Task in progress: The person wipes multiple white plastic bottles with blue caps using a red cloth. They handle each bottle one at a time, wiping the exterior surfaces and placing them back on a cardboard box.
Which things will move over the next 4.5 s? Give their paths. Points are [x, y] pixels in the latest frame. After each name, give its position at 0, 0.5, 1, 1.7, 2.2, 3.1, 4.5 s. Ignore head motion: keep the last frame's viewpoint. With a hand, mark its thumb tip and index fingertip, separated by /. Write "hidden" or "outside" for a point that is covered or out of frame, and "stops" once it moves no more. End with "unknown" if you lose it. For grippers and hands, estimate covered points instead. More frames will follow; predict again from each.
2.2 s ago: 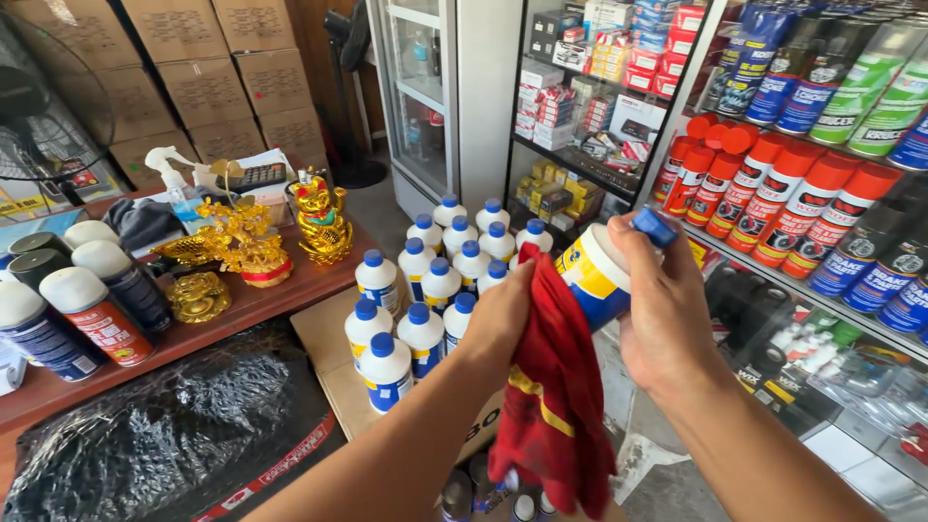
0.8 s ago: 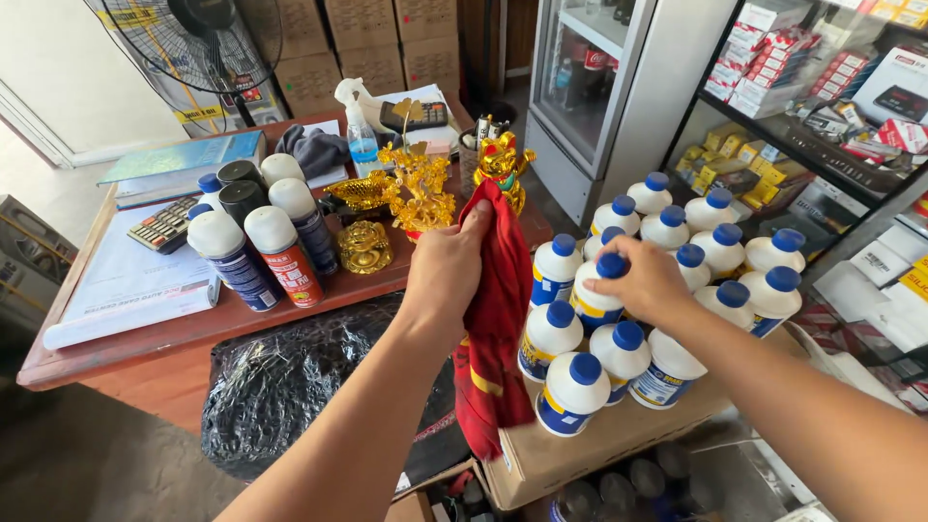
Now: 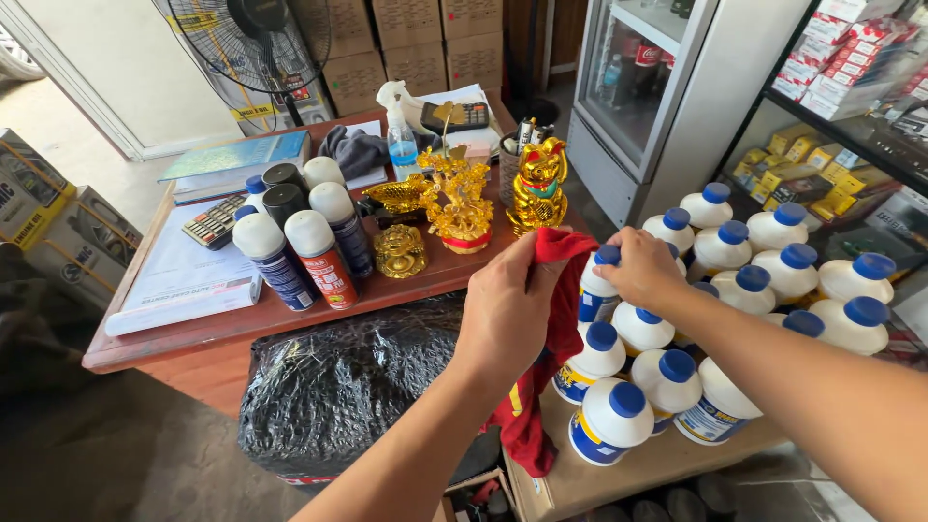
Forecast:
red cloth: [544, 341] [761, 156] outside outside outside outside outside
white brake fluid bottle with blue cap: [600, 287] [824, 246] outside hidden hidden hidden hidden
left hand: [559, 250]/[556, 239] [795, 166]/[756, 56] outside outside unknown
right hand: [592, 267]/[612, 245] [745, 206]/[767, 148] outside unknown

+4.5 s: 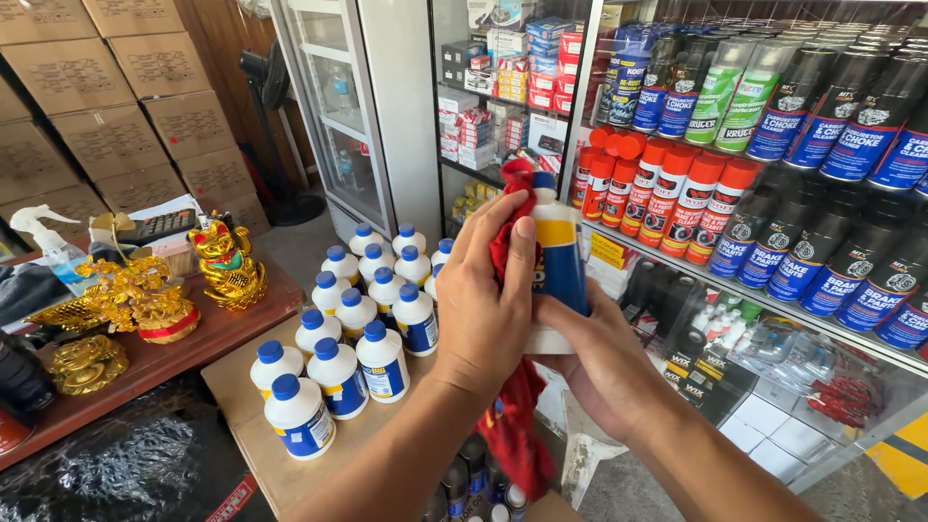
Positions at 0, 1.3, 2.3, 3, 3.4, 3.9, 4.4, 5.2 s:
red cloth: [516, 384] [530, 321] [560, 412] [646, 422] [651, 449] [873, 367] [706, 265] [675, 398]
white brake fluid bottle with blue cap: [554, 268] [560, 330] [619, 379] [744, 398] [740, 390] [809, 372] [818, 438] [759, 424]
left hand: [524, 222]/[521, 200] [504, 259]/[525, 262] [621, 205]/[619, 274] [791, 259]/[792, 296] [733, 275]/[746, 329] [894, 360]/[874, 337] [618, 180]/[686, 183] [718, 305]/[678, 334]
right hand: [538, 296]/[532, 271] [546, 338]/[543, 338] [618, 425]/[604, 360] [764, 432]/[697, 400] [684, 438]/[769, 404] [762, 430]/[833, 439] [764, 440]/[830, 467] [716, 467]/[801, 416]

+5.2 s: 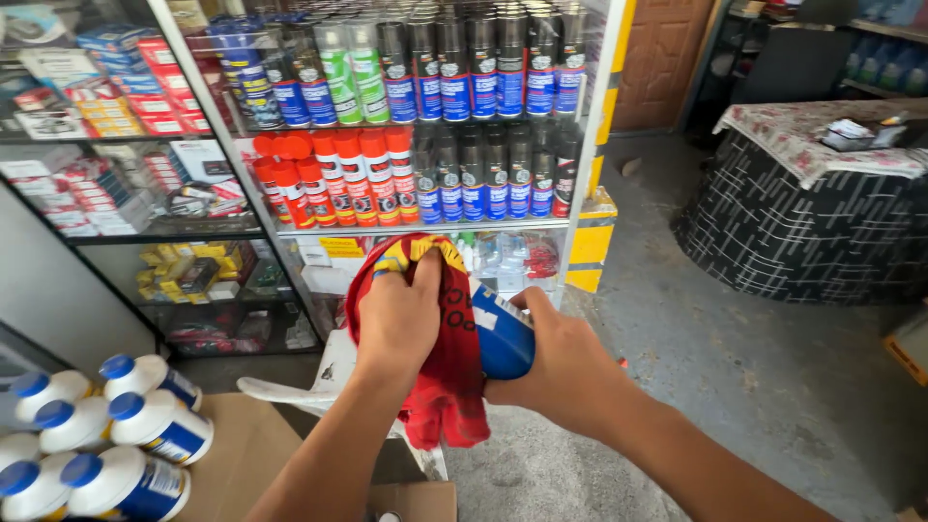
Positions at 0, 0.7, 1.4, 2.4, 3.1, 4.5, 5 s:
red cloth: [442, 348] [373, 357] [267, 411] outside outside outside outside
white brake fluid bottle with blue cap: [496, 331] [408, 278] [291, 291] [142, 443] outside hidden hidden
left hand: [428, 256]/[419, 293] [341, 242]/[390, 241] [194, 316]/[256, 299] outside/[69, 470] outside outside outside
right hand: [485, 390]/[513, 308] [412, 279]/[386, 272] [288, 290]/[253, 312] outside outside outside outside

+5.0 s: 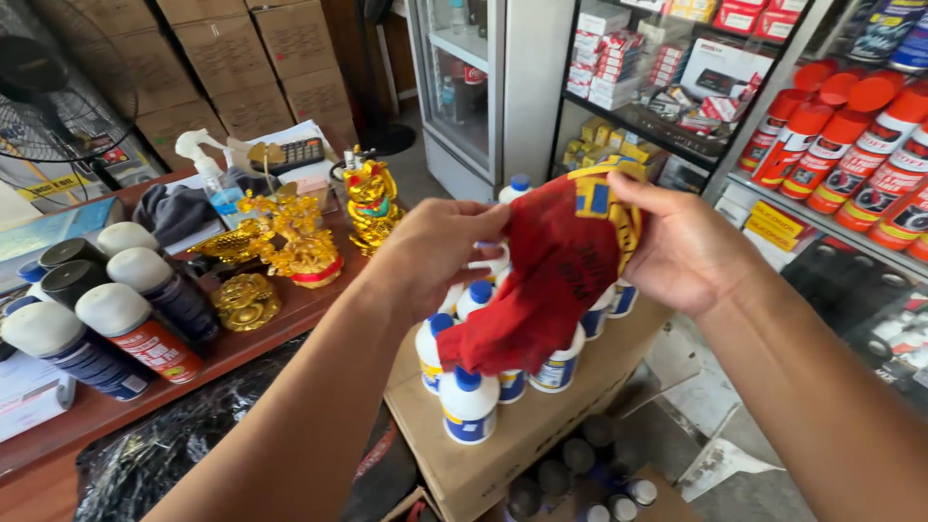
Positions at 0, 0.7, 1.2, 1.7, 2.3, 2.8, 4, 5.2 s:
red cloth: [548, 276] [616, 310] [611, 323] [588, 341] [664, 303] [687, 307] [754, 295] [790, 283]
white brake fluid bottle with blue cap: [596, 304] [596, 304] [596, 304] [588, 296] [678, 263] [749, 264] [852, 280] [879, 279]
left hand: [511, 211]/[517, 231] [578, 272]/[607, 268] [614, 254]/[570, 248] [590, 295]/[573, 272] [653, 241]/[637, 219] [675, 178]/[694, 170] [814, 162]/[833, 178] [872, 98]/outside
right hand: [615, 178]/[579, 183] [681, 231]/[659, 233] [606, 279]/[603, 254] [626, 303]/[611, 295] [664, 313]/[652, 247] [728, 309]/[719, 221] [867, 271]/[737, 259] outside/[776, 301]

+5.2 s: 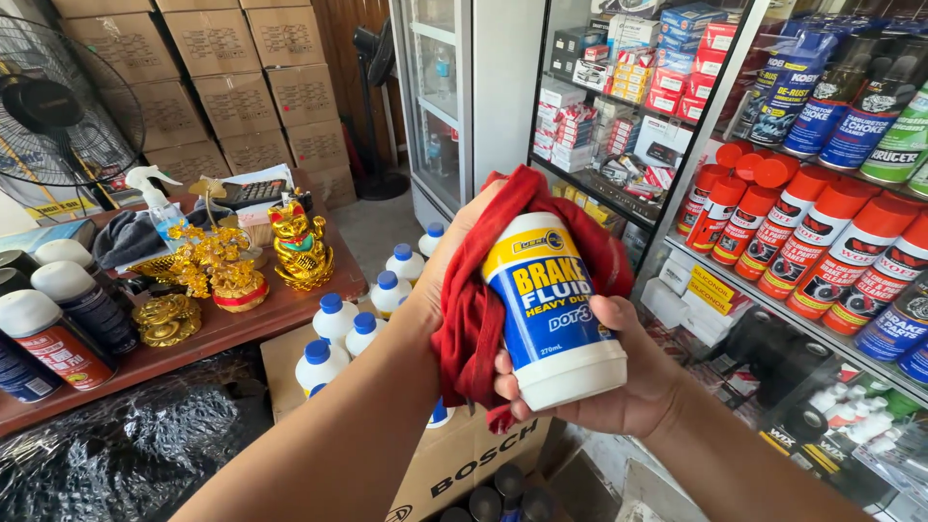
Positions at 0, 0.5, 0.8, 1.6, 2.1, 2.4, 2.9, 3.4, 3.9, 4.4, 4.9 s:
red cloth: [471, 304] [505, 341] [503, 314] [536, 316] [508, 374] [596, 302] [511, 368] [521, 345] [522, 347] [556, 347] [553, 344]
white brake fluid bottle with blue cap: [551, 307] [560, 349] [570, 320] [596, 281] [588, 322] [560, 397] [605, 324] [614, 311] [612, 328] [597, 319] [596, 313]
left hand: [521, 164]/[586, 229] [536, 241]/[540, 268] [538, 202]/[562, 217] [550, 205]/[563, 225] [535, 252]/[561, 264] [567, 281]/[601, 298] [511, 282]/[531, 279] [484, 246]/[510, 257] [493, 250]/[536, 271] [556, 234]/[567, 259] [554, 224]/[576, 232]
right hand: [605, 291]/[507, 326] [539, 367]/[526, 360] [584, 322]/[531, 325] [566, 329]/[588, 298] [618, 376]/[559, 354] [631, 451]/[542, 441] [618, 344]/[578, 336] [614, 328]/[593, 325] [591, 358]/[589, 344] [560, 360]/[572, 342] [574, 373]/[616, 304]

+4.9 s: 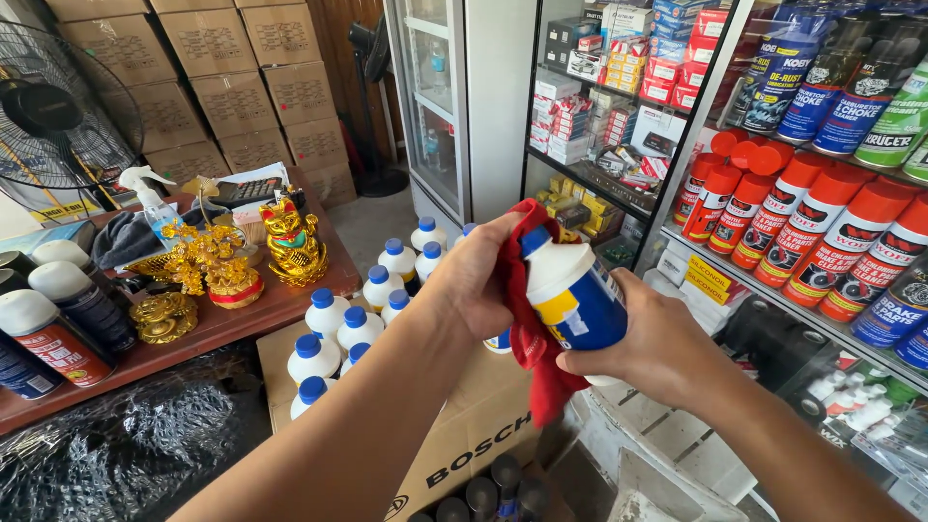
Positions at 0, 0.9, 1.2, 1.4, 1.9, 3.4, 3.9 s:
red cloth: [534, 334] [524, 287] [487, 329] [460, 340] [449, 350] [387, 410] [345, 421]
white brake fluid bottle with blue cap: [576, 302] [571, 248] [531, 293] [510, 292] [479, 281] [459, 286] [388, 290]
left hand: [533, 214]/[556, 222] [577, 296]/[552, 297] [486, 223]/[519, 263] [441, 234]/[517, 265] [413, 251]/[447, 285] [377, 329]/[398, 338] [321, 301]/[344, 322]
right hand: [555, 361]/[598, 293] [611, 241]/[549, 258] [552, 263]/[524, 271] [544, 257]/[496, 275] [459, 274]/[488, 243] [373, 270]/[431, 246] [279, 287]/[334, 258]

